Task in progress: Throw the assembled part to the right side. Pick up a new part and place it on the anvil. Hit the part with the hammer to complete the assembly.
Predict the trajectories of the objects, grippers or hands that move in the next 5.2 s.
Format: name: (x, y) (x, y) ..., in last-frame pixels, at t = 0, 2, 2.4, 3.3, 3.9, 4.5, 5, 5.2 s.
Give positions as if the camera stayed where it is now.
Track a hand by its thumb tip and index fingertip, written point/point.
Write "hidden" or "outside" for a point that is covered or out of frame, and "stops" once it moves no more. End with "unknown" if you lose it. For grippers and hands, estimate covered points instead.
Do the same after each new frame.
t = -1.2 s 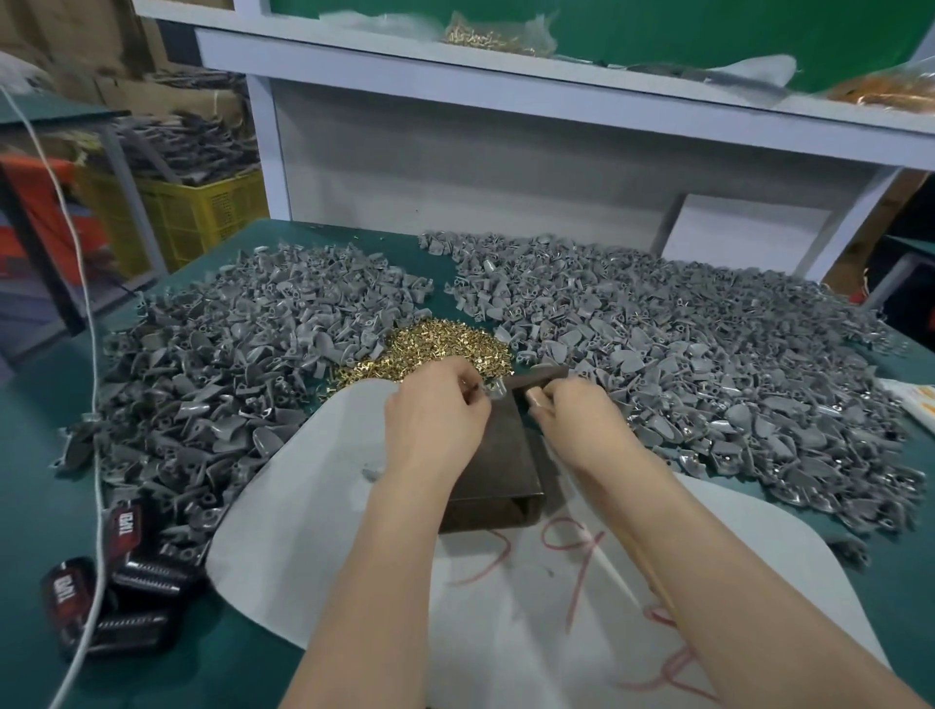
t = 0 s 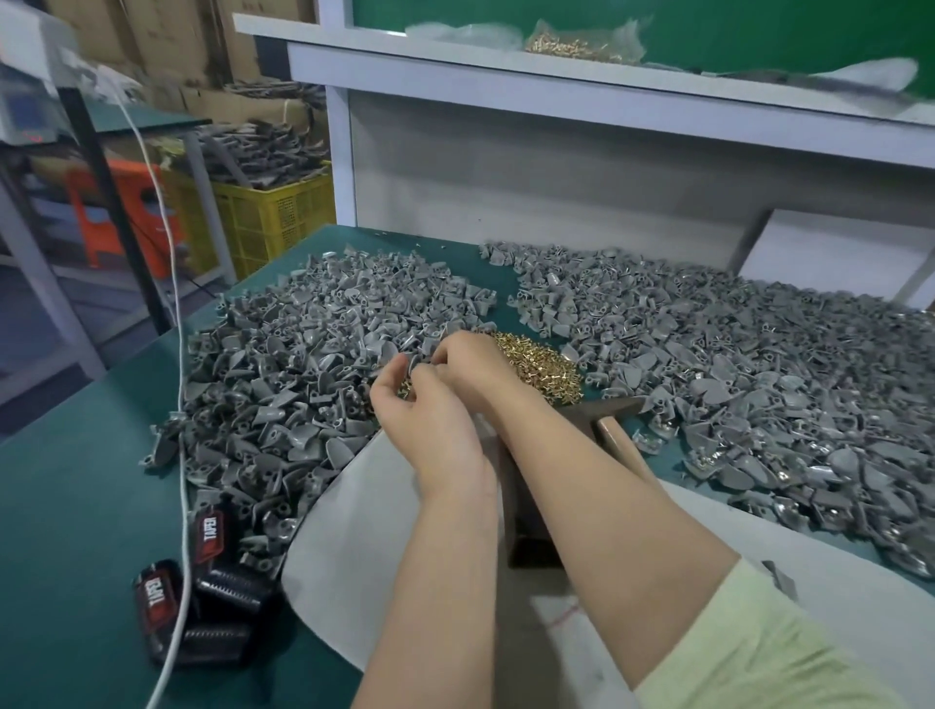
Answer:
wooden-handled hammer: (625, 453) (625, 453) (625, 453) (625, 453) (672, 392) (652, 434) (714, 377) (661, 418)
small gray plastic part: hidden (500, 346) (560, 419) stops
left hand: (417, 373)/(401, 351) (492, 348)/(493, 343) (541, 404)/(554, 404) (536, 410)/(531, 424) (544, 409)/(546, 409) (545, 411)/(547, 418) (541, 412)/(546, 420) (539, 411)/(543, 411)
right hand: (448, 367)/(443, 379) (495, 353)/(496, 362) (583, 385)/(567, 379) (571, 400)/(558, 397) (649, 400)/(658, 401) (633, 429)/(601, 368) (667, 392)/(649, 327) (646, 418)/(621, 367)

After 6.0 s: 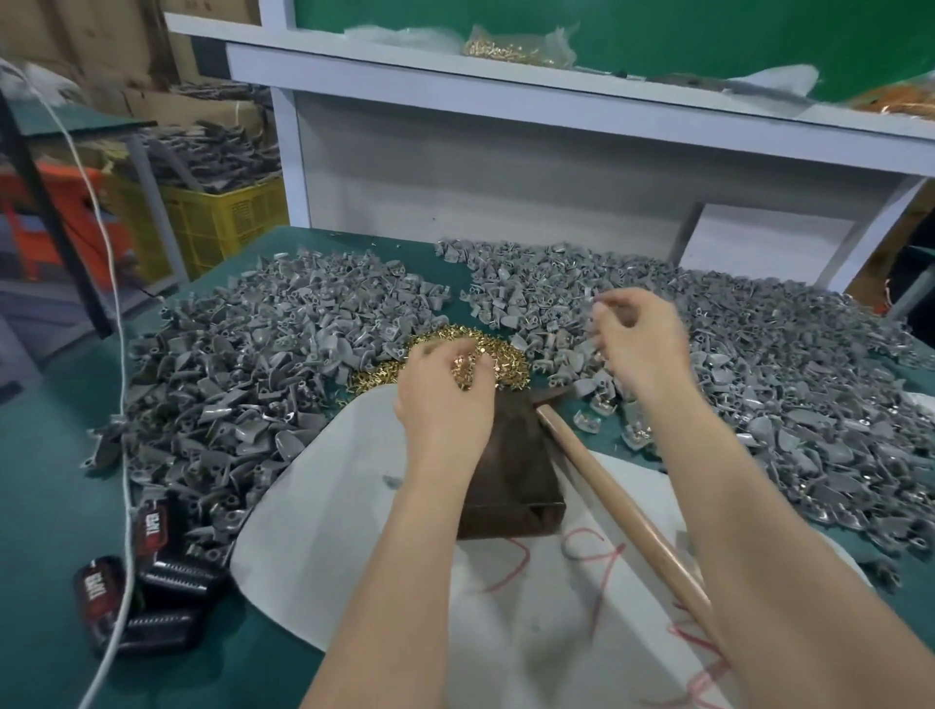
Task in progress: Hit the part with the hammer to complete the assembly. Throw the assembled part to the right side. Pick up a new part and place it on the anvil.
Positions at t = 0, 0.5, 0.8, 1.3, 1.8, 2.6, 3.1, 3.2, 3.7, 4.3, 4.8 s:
small gray plastic part: hidden hidden (419, 320) (448, 334) (416, 335) (511, 404) (503, 402) (502, 402) (506, 401) (504, 400) (510, 404)
left hand: (482, 349)/(480, 333) (358, 364)/(346, 347) (388, 355)/(369, 323) (450, 334)/(444, 322) (421, 336)/(428, 316) (495, 393)/(503, 390) (492, 391)/(501, 393) stops
right hand: (590, 306)/(591, 288) (406, 369)/(397, 365) (422, 317)/(417, 327) (484, 328)/(461, 327) (461, 374)/(467, 366) (538, 372)/(535, 368) (508, 390)/(505, 393) (510, 391)/(508, 396) (510, 388)/(510, 392) (512, 390)/(512, 396) (560, 444)/(586, 443)

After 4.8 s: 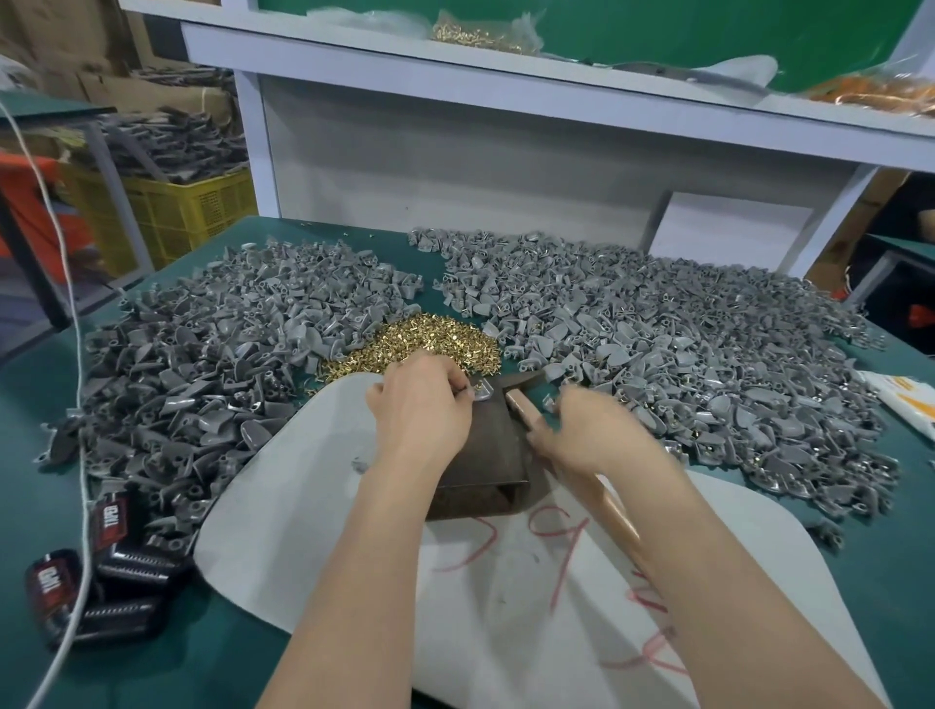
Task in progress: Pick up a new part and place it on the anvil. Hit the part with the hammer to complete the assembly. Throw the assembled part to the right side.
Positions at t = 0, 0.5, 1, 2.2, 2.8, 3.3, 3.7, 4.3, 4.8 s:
wooden-handled hammer: (573, 460) (566, 330) (556, 331) (561, 452) stops
small gray plastic part: hidden hidden hidden hidden hidden hidden (392, 318) (407, 321) (484, 384)
left hand: (463, 380)/(469, 382) (464, 383)/(472, 388) (466, 384)/(472, 392) (415, 319)/(409, 295) unknown
right hand: (531, 427)/(555, 425) (563, 357)/(550, 290) (567, 343)/(538, 289) (529, 278)/(584, 237) unknown

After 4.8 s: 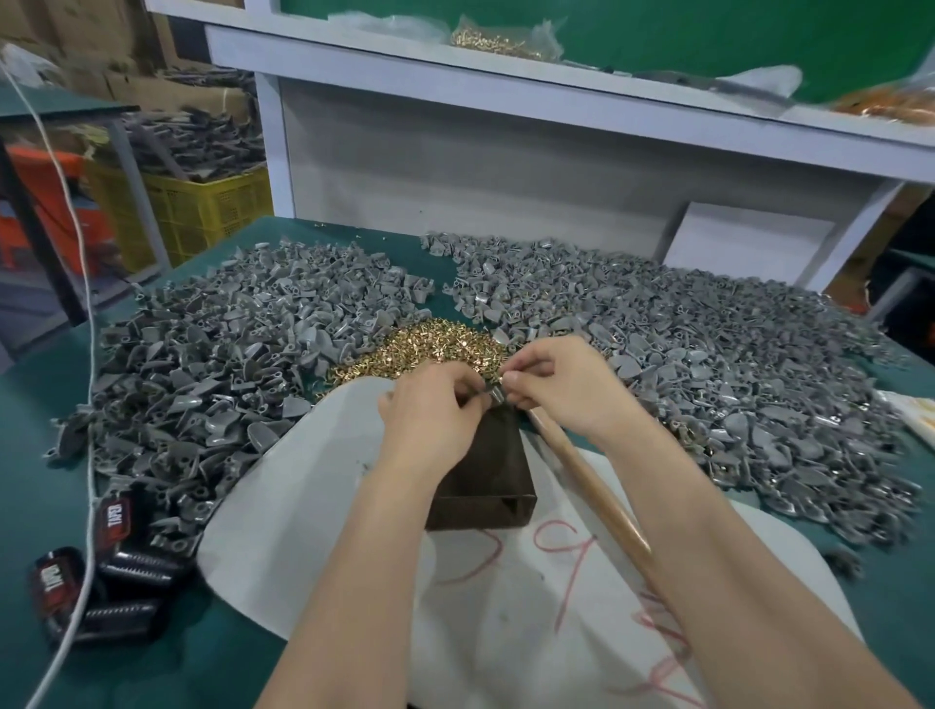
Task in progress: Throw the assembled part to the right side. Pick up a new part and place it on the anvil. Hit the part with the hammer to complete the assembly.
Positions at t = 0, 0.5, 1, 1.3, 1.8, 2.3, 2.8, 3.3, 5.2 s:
wooden-handled hammer: (583, 472) (583, 472) (583, 472) (583, 472) (585, 472) (587, 472) (575, 338) (580, 372) hidden
left hand: (488, 388)/(489, 382) (481, 388)/(479, 393) (474, 391)/(480, 393) (475, 390)/(480, 395) (478, 387)/(479, 395) (472, 390)/(478, 395) (473, 392)/(476, 395) (469, 390)/(474, 396) (403, 309)/(400, 295)
right hand: (505, 377)/(499, 375) (491, 381)/(489, 377) (499, 376)/(487, 377) (487, 382)/(481, 384) (489, 383)/(487, 386) (542, 429)/(579, 438) (568, 370)/(560, 302) (567, 376)/(535, 313) (418, 336)/(417, 325)

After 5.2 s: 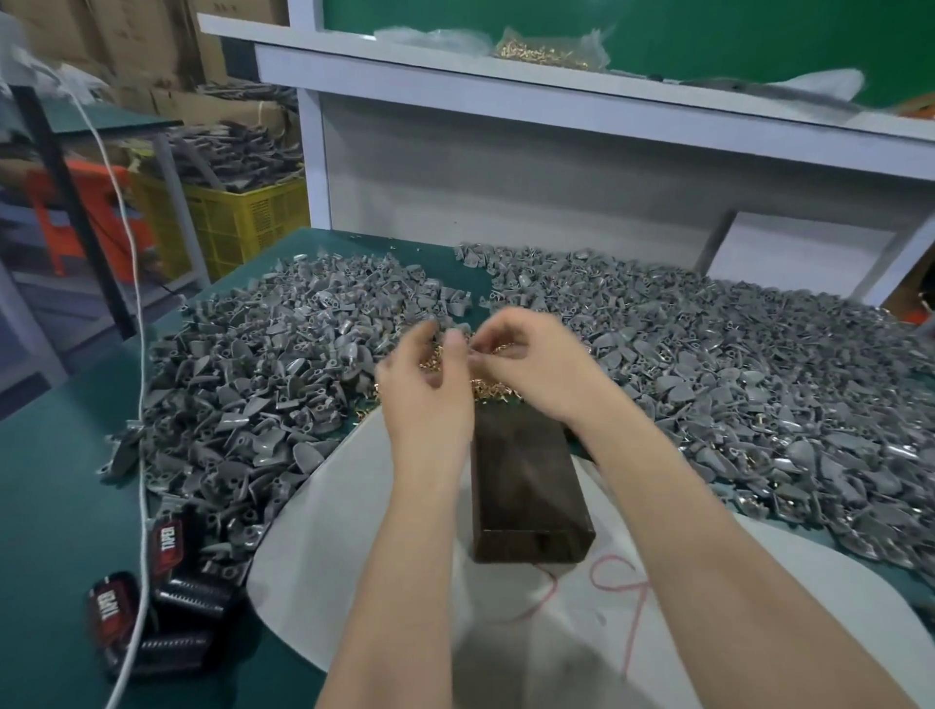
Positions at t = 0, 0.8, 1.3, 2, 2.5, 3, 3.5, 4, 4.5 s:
wooden-handled hammer: hidden hidden hidden hidden hidden (638, 498) (631, 398) (590, 419) (621, 374)
small gray plastic part: (466, 342) (475, 350) (488, 356) (529, 414) stops
left hand: (453, 330)/(449, 314) (470, 346)/(482, 341) (481, 355)/(478, 347) (510, 403)/(518, 398) (501, 406)/(505, 415) (512, 404)/(521, 411) (514, 406)/(518, 405) (515, 407)/(520, 414) (509, 407)/(517, 403)
right hand: (468, 357)/(465, 345) (524, 376)/(519, 373) (502, 381)/(507, 380) (544, 399)/(535, 396) (543, 393)/(527, 399) (586, 426)/(601, 435) (616, 407)/(626, 410) (585, 422)/(562, 369) (611, 364)/(601, 324)

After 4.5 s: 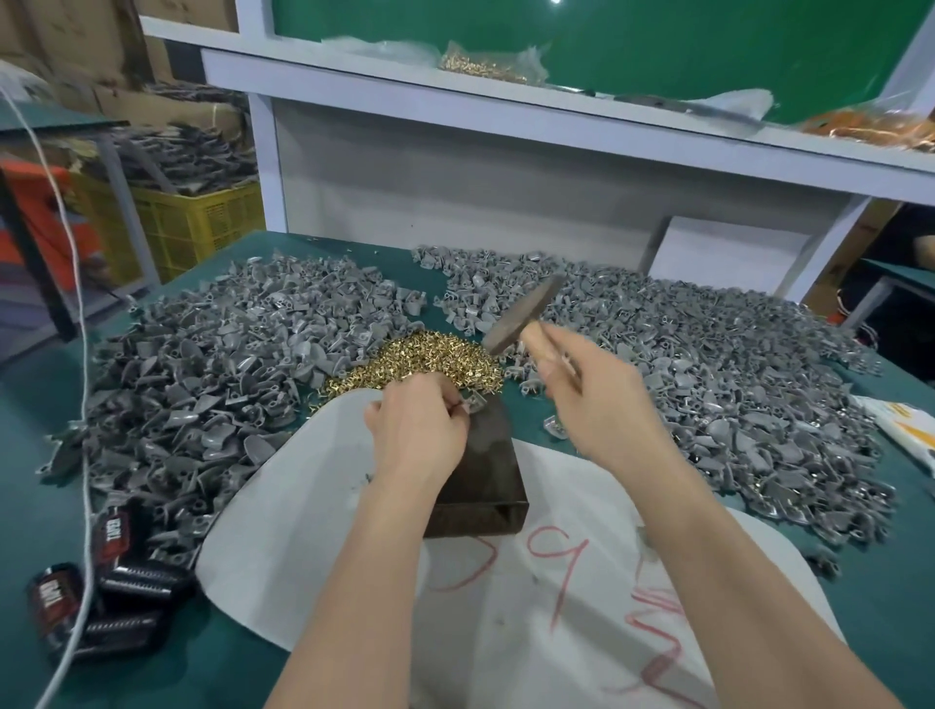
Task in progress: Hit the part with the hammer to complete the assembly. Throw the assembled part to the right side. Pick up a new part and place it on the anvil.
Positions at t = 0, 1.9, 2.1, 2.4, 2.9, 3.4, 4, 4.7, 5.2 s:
wooden-handled hammer: (549, 360) (539, 392) stops
small gray plastic part: hidden hidden hidden (411, 339) (449, 356) (387, 346) (410, 341) (425, 350) (403, 342)
left hand: (454, 397)/(462, 393) (282, 350)/(258, 322) (293, 346)/(270, 320) (389, 332)/(409, 325) (439, 349)/(453, 338) (389, 353)/(384, 336) (406, 347)/(404, 338) (413, 353)/(416, 349) (393, 348)/(395, 343)
right hand: (542, 352)/(534, 317) (283, 374)/(288, 371) (318, 363)/(316, 362) (414, 347)/(417, 337) (485, 347)/(454, 341) (439, 381)/(441, 381) (437, 384)/(439, 375) (452, 387)/(457, 378) (428, 383)/(437, 370)

